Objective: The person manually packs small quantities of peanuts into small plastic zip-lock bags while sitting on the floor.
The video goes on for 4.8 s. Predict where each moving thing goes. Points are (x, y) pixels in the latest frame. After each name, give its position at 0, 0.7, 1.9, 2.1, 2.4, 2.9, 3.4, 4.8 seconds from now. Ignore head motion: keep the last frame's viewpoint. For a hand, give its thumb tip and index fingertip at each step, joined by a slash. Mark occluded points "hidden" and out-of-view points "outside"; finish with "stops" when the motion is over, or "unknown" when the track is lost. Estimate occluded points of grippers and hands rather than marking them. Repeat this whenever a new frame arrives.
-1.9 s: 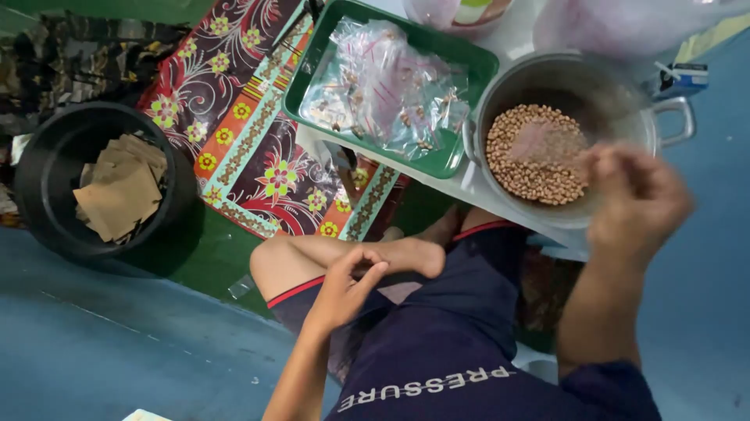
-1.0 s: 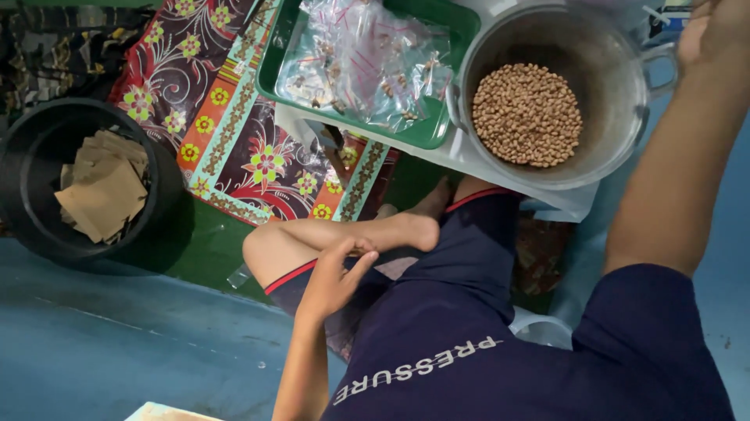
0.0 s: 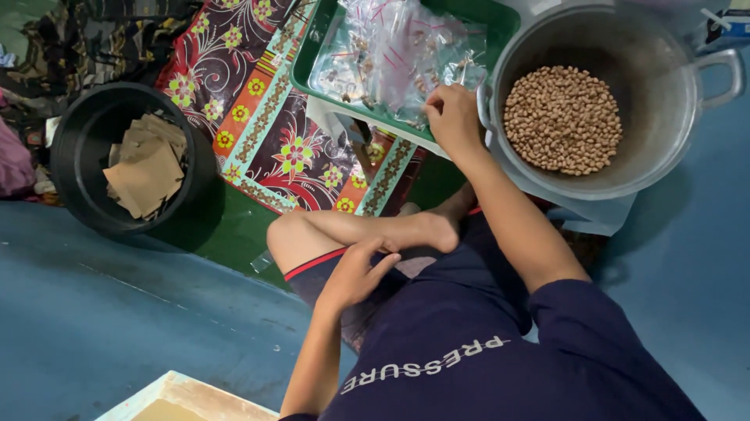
small clear zip-lock bag: (422, 112) (380, 222) (400, 229) (402, 217) (402, 229) (400, 226) (397, 227) (439, 184)
left hand: (400, 256)/(398, 252) (395, 233)/(387, 206) (401, 231)/(396, 229) (403, 234)/(398, 232) (407, 241)/(402, 237) (405, 233)/(403, 236) (402, 235)/(404, 242) (389, 227)/(394, 225)
right hand: (423, 110)/(429, 106) (393, 221)/(394, 210) (405, 229)/(405, 226) (406, 223)/(414, 204) (398, 239)/(401, 229) (405, 228)/(402, 224) (403, 231)/(401, 226) (483, 181)/(480, 172)

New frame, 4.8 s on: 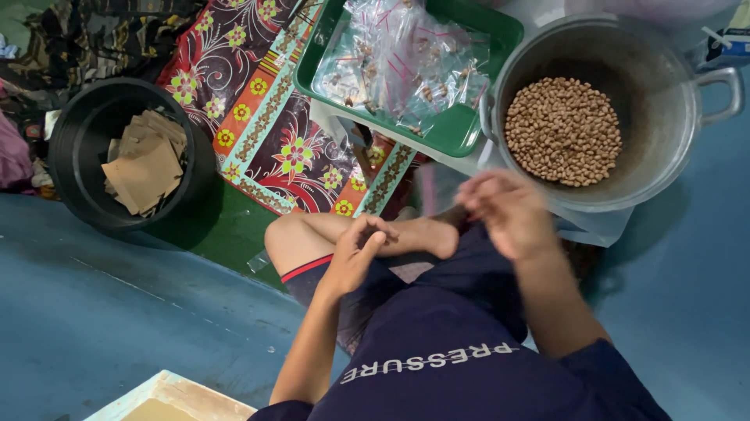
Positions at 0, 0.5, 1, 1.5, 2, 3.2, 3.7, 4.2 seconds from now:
small clear zip-lock bag: (438, 189) (575, 135) hidden hidden hidden hidden hidden hidden
small clear zip-lock bag: hidden hidden hidden hidden hidden (428, 86) (421, 96) (364, 212)
left hand: (387, 231)/(391, 229) (380, 231)/(388, 240) (379, 232)/(384, 236) (380, 235)/(382, 238) (387, 241)/(384, 240) (390, 239)/(387, 235) (391, 238)/(388, 234) (369, 216)/(371, 208)
right hand: (482, 188)/(479, 178) (604, 128)/(609, 118) unknown

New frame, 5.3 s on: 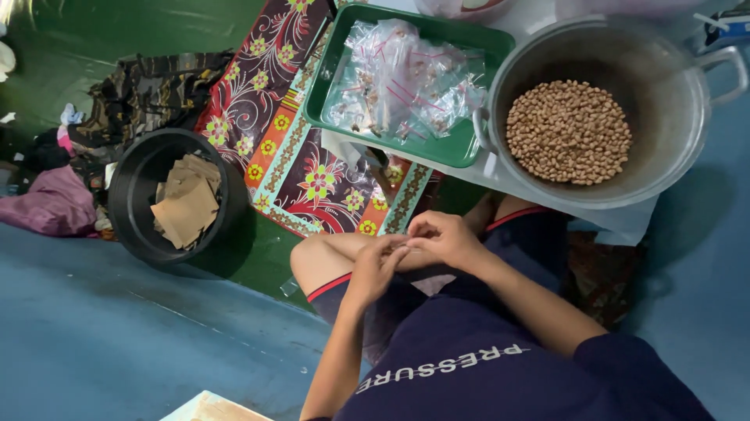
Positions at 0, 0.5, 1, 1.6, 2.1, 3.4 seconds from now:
small clear zip-lock bag: (405, 243) (406, 250) (401, 255) (405, 250) (404, 250) (414, 223)
left hand: (411, 249)/(410, 235) (410, 254)/(409, 249) (407, 259)/(401, 256) (410, 254)/(409, 259) (401, 256)/(397, 253) (394, 243)/(387, 239)
right hand: (405, 242)/(409, 231) (414, 244)/(412, 236) (403, 259)/(405, 248) (411, 248)/(408, 243) (414, 252)/(414, 246) (439, 217)/(437, 203)

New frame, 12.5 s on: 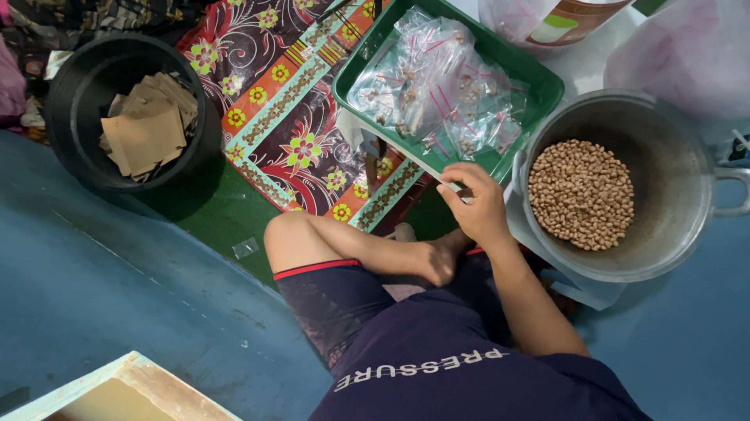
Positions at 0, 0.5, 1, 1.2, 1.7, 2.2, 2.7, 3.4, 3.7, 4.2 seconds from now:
small clear zip-lock bag: hidden hidden (453, 144) (420, 195) (433, 270) (388, 251) (406, 275) (399, 286) (393, 278) (391, 287)
right hand: (440, 185)/(442, 177) (450, 146)/(466, 119) (451, 147)/(465, 148) (425, 196)/(428, 201) (426, 284)/(425, 267) (409, 250)/(413, 232) (409, 273)/(409, 266) (402, 280)/(407, 277) (403, 275)/(410, 276) (420, 268)/(413, 261)

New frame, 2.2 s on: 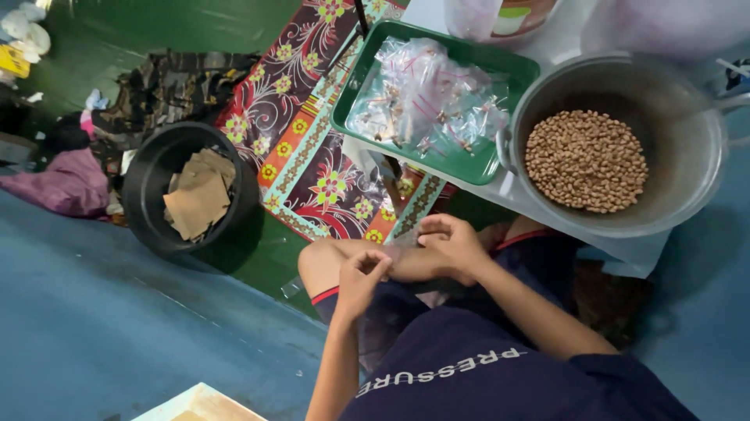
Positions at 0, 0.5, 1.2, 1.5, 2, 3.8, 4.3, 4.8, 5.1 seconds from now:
small clear zip-lock bag: (398, 247) (419, 266) (416, 280) (409, 272) (400, 275) hidden hidden hidden hidden
left hand: (392, 260)/(389, 260) (431, 274)/(422, 271) (417, 275)/(419, 281) (401, 274)/(401, 281) (404, 273)/(395, 282) (351, 253)/(341, 246) (351, 250)/(342, 244) (348, 253)/(342, 249) (380, 198)/(376, 195)
right hand: (418, 243)/(420, 227) (421, 263)/(420, 257) (417, 272)/(422, 270) (418, 268)/(424, 268) (430, 257)/(422, 252) unknown

